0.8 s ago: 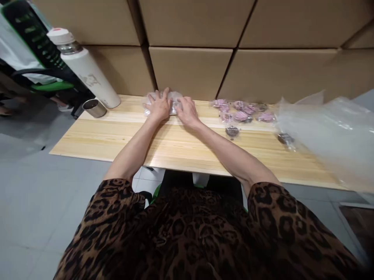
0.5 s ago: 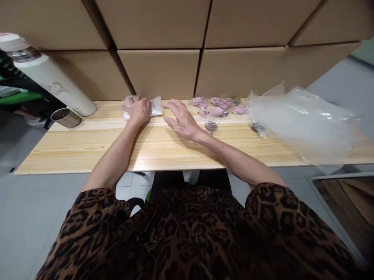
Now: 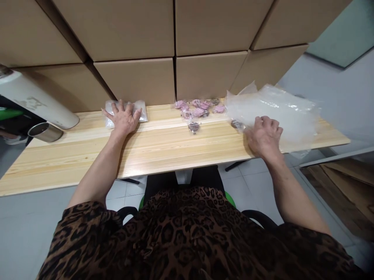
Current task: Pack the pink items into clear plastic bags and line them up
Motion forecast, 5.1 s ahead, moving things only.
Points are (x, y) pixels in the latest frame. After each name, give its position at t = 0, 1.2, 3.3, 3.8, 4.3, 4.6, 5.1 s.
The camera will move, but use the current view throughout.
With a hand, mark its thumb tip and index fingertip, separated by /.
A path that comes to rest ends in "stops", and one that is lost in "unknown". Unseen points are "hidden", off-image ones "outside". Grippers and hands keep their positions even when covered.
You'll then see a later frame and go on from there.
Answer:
clear plastic bag: hidden (177, 151) (163, 150) (154, 153) stops
wrapped pink and brown item: (193, 127) (193, 127) (193, 127) (212, 124) (186, 153) (181, 154) (182, 146)
wrapped pink and brown item: hidden hidden hidden hidden hidden (205, 110) (187, 145)
left hand: (140, 109)/(135, 105) (142, 151)/(134, 136) (112, 155)/(108, 147) (137, 164)/(129, 151) (183, 143)/(188, 142) (183, 144)/(183, 147) (178, 136)/(182, 139)
right hand: (247, 130)/(249, 123) (197, 146)/(196, 141) (229, 131)/(223, 125) (209, 130)/(207, 120) (199, 118)/(194, 111) (203, 106)/(202, 105) (184, 146)/(190, 140)

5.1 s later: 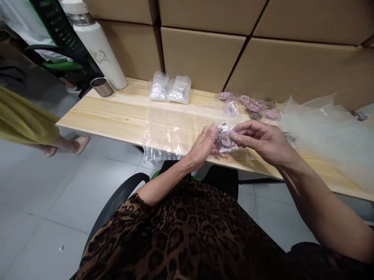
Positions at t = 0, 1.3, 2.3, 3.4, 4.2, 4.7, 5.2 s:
clear plastic bag: (190, 135) (180, 138) (220, 146) (228, 141) (249, 143) (258, 142) (252, 113)
wrapped pink and brown item: (224, 137) (186, 114) (210, 122) hidden hidden hidden hidden
wrapped pink and brown item: (229, 137) (187, 113) (211, 121) hidden hidden hidden hidden
left hand: (225, 125)/(223, 131) (152, 115)/(146, 116) (188, 114)/(186, 116) (220, 123)/(221, 126) (235, 117)/(241, 108) (256, 115)/(257, 114) (252, 108)/(245, 106)
right hand: (230, 137)/(234, 134) (181, 115)/(187, 115) (208, 121)/(209, 122) (242, 111)/(240, 111) (237, 120)/(243, 115) (250, 121)/(255, 116) (233, 139)/(244, 111)

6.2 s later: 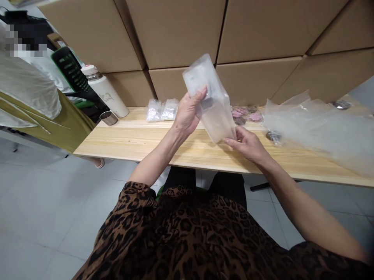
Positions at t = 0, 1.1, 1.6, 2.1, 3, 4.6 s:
clear plastic bag: (210, 100) (206, 126) (198, 111) (188, 111) stops
left hand: (205, 82)/(205, 82) (206, 135)/(205, 124) (195, 107)/(188, 104) (186, 112)/(191, 110) (189, 112)/(188, 108) unknown
right hand: (221, 139)/(226, 135) (209, 124)/(208, 122) (192, 119)/(195, 112) (185, 112)/(189, 108) (287, 128)/(295, 119) (221, 154)/(227, 149)

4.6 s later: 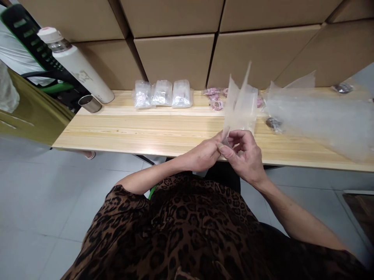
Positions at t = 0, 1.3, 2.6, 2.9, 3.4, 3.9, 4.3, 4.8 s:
clear plastic bag: (240, 109) (192, 135) stops
wrapped pink and brown item: hidden hidden (203, 143) (204, 148) (209, 149) (206, 148) (206, 153) (203, 153)
wrapped pink and brown item: hidden hidden (212, 137) (226, 143) (215, 150) (213, 149) (213, 152) (211, 153)
right hand: (221, 145)/(226, 138) (253, 116)/(252, 110) (216, 139)/(213, 130) (230, 144)/(230, 139) (217, 150)/(222, 143) (214, 156)/(216, 146) (214, 157)/(213, 149) (209, 160)/(209, 149)

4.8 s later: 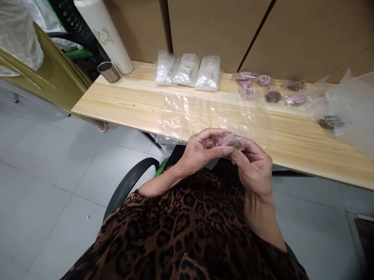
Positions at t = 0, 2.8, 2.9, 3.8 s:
clear plastic bag: (215, 118) (262, 131) (262, 130) (264, 122)
wrapped pink and brown item: (224, 142) hidden (235, 105) hidden
wrapped pink and brown item: (234, 143) hidden (237, 106) hidden
left hand: (236, 151)/(229, 135) (228, 100)/(231, 86) (227, 103)/(226, 91) (271, 102)/(273, 99)

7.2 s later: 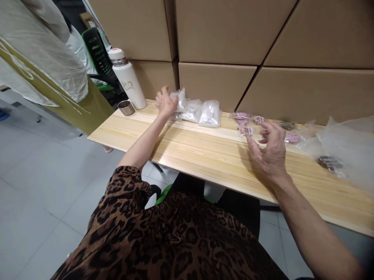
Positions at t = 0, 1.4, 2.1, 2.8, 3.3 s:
clear plastic bag: hidden outside (248, 163) (239, 163) (239, 163)
wrapped pink and brown item: (272, 133) (272, 133) (272, 133) (268, 132) (271, 118)
right hand: (248, 139)/(258, 122) (345, 158)/(325, 154) (230, 170)/(228, 163) (266, 136)/(266, 131) (269, 130)/(271, 116)

